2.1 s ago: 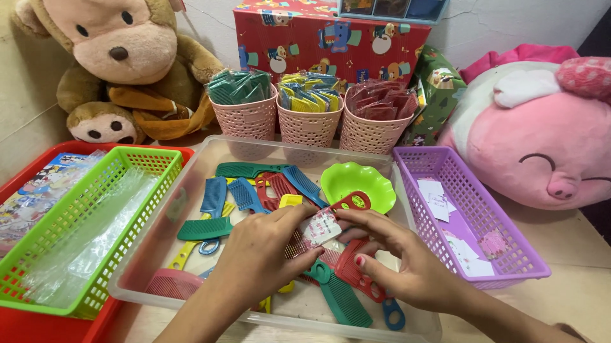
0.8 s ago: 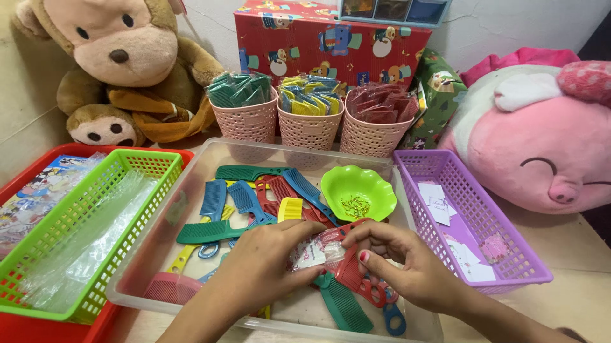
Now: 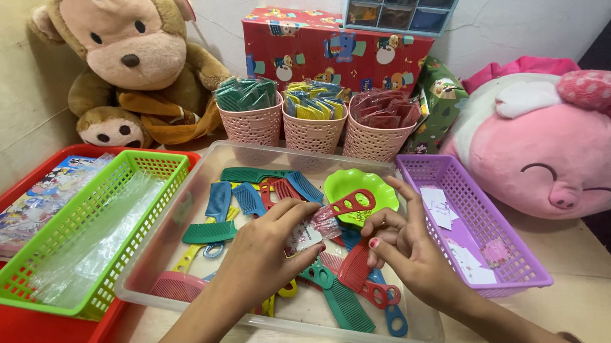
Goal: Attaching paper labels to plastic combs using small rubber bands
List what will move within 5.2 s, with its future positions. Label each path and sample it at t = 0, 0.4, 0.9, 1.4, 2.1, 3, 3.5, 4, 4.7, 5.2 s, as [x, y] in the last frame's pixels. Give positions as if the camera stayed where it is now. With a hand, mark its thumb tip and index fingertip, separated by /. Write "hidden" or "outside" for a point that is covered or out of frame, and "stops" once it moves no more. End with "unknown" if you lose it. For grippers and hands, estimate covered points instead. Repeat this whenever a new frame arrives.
red comb in clear sleeve with paper label: [323, 221] [312, 233] [320, 245] [318, 247] [332, 229] [330, 218] [342, 233] [335, 236] [340, 251] [338, 245]
left hand: [321, 247]/[319, 209] [319, 247]/[322, 215] [325, 260]/[329, 230] [331, 267]/[337, 222] [335, 201]/[326, 164] [348, 196]/[353, 196] [362, 209]/[361, 212] [359, 217]/[361, 223] [366, 225]/[369, 229] [359, 219]/[358, 223]
right hand: [373, 244]/[385, 180] [364, 255]/[364, 204] [353, 286]/[333, 240] [350, 275]/[322, 246] [364, 243]/[369, 187] [373, 192]/[370, 192] [382, 204]/[378, 212] [374, 209]/[369, 210] [380, 226]/[382, 226] [370, 236]/[376, 228]

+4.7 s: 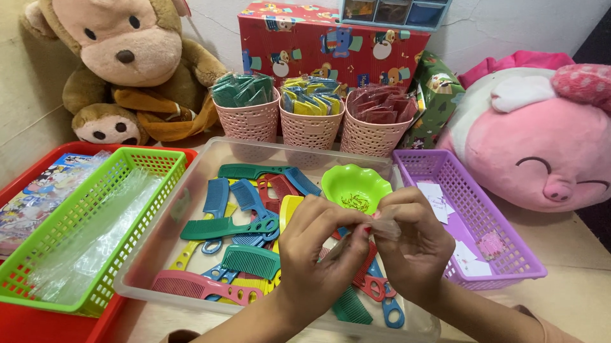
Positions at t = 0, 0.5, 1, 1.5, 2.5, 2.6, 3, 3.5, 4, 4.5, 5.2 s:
red comb in clear sleeve with paper label: [338, 248] [336, 242] [329, 227] [325, 225] [265, 257] [264, 256] [270, 267] [269, 268] [268, 269] [268, 269] hidden
left hand: [364, 221]/[366, 225] [357, 216]/[356, 219] [364, 214]/[371, 212] [363, 211]/[366, 216] [315, 231]/[317, 237] [316, 239]/[318, 243] [330, 235]/[326, 263] [337, 221]/[329, 225] [333, 208]/[330, 211] [325, 223]/[332, 234] [339, 227]/[324, 228]
right hand: [378, 223]/[380, 223] [368, 233]/[373, 224] [377, 224]/[378, 213] [371, 213]/[403, 209] [333, 227]/[331, 230] [332, 231]/[332, 235] [344, 227]/[346, 235] [349, 219]/[366, 235] [352, 211]/[342, 216] [342, 223]/[330, 214] [347, 224]/[348, 225]

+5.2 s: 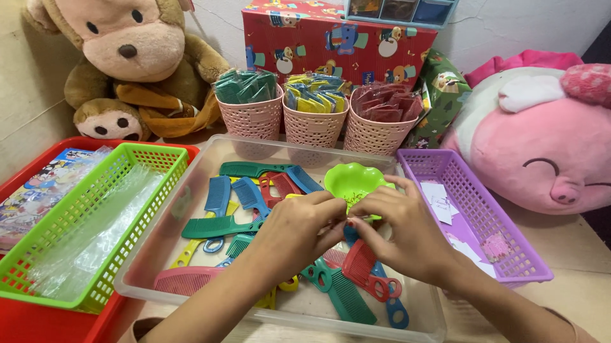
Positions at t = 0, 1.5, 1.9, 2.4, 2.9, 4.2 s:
red comb in clear sleeve with paper label: hidden [293, 253] [315, 257] [318, 255] [320, 257] [344, 261]
left hand: [344, 225]/[329, 226] [328, 204]/[349, 194] [329, 203]/[346, 194] [327, 201]/[342, 190] [329, 202]/[343, 187] [330, 201]/[328, 190]
right hand: [352, 222]/[353, 223] [357, 192]/[357, 186] [356, 196]/[362, 190] [351, 197]/[359, 192] [354, 191]/[361, 189] [341, 200]/[341, 197]

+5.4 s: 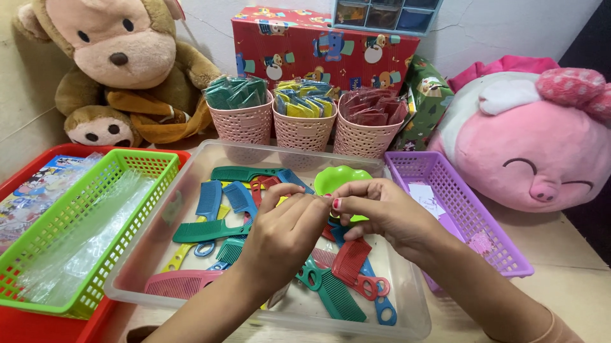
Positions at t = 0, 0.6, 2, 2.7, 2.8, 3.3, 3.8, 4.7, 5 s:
red comb in clear sleeve with paper label: [291, 276] [296, 267] [302, 241] [302, 241] [303, 237] [289, 272] [280, 271] [297, 242] [280, 270]
left hand: [326, 208]/[330, 204] [329, 209]/[326, 211] [330, 213]/[317, 202] [331, 212]/[318, 203] [328, 211]/[314, 202] [328, 206]/[309, 193] [330, 228]/[305, 223] [320, 218]/[289, 229] [322, 216]/[285, 221]
right hand: [332, 206]/[331, 210] [334, 209]/[331, 207] [339, 204]/[337, 212] [339, 209]/[331, 211] [337, 213]/[330, 207] [340, 202]/[330, 201] [336, 241]/[332, 233] [331, 213]/[337, 213] [333, 222]/[339, 223]

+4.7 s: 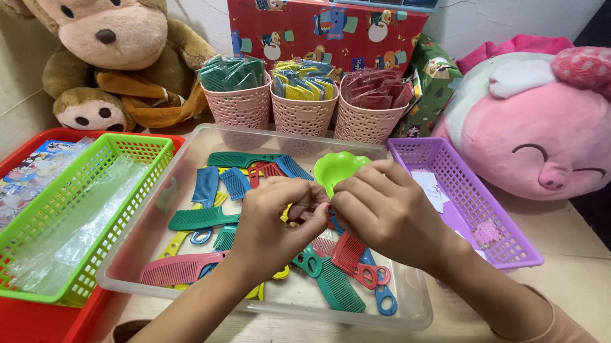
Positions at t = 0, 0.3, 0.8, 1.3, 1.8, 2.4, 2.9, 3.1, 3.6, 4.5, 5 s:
red comb in clear sleeve with paper label: [296, 233] [278, 262] [283, 262] [288, 263] [290, 263] [308, 260] [305, 256] [311, 252] [333, 253] [351, 241] [400, 171]
small gold twist tie: hidden hidden [339, 211] [328, 201] [334, 198] [342, 195] [340, 200] [345, 203] [361, 204] [375, 204] [505, 111]
left hand: [321, 207]/[288, 220] [323, 206]/[284, 211] [339, 219]/[322, 234] [326, 201]/[284, 235] [335, 216]/[284, 231] [334, 215]/[338, 195] [334, 212]/[329, 210] [344, 215]/[333, 216] [360, 220]/[347, 225] [373, 212]/[363, 221] [362, 218]/[355, 191]
right hand: [332, 203]/[339, 202] [335, 213]/[341, 213] [342, 209]/[336, 215] [338, 196]/[332, 197] [350, 227]/[335, 214] [347, 206]/[346, 189] [345, 205]/[341, 197] [349, 206]/[351, 203] [359, 202]/[366, 207] [373, 190]/[377, 194] [524, 87]/[524, 96]

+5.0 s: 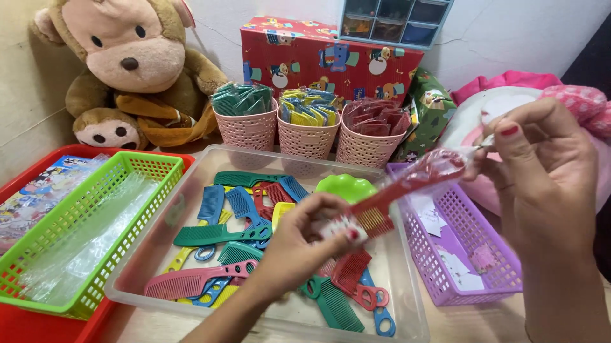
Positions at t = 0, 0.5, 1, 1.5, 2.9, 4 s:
red comb in clear sleeve with paper label: [391, 195] [304, 204] [346, 170] [372, 184] [389, 122] [374, 105]
left hand: [356, 239]/[350, 213] [280, 177]/[273, 166] [328, 222]/[328, 211] [326, 220]/[322, 217] [333, 185]/[313, 107] [359, 131]/[367, 69]
right hand: [496, 125]/[498, 132] [323, 238]/[321, 216] [341, 209]/[335, 205] [361, 196]/[362, 186] [375, 150]/[373, 136] [363, 128]/[373, 129]

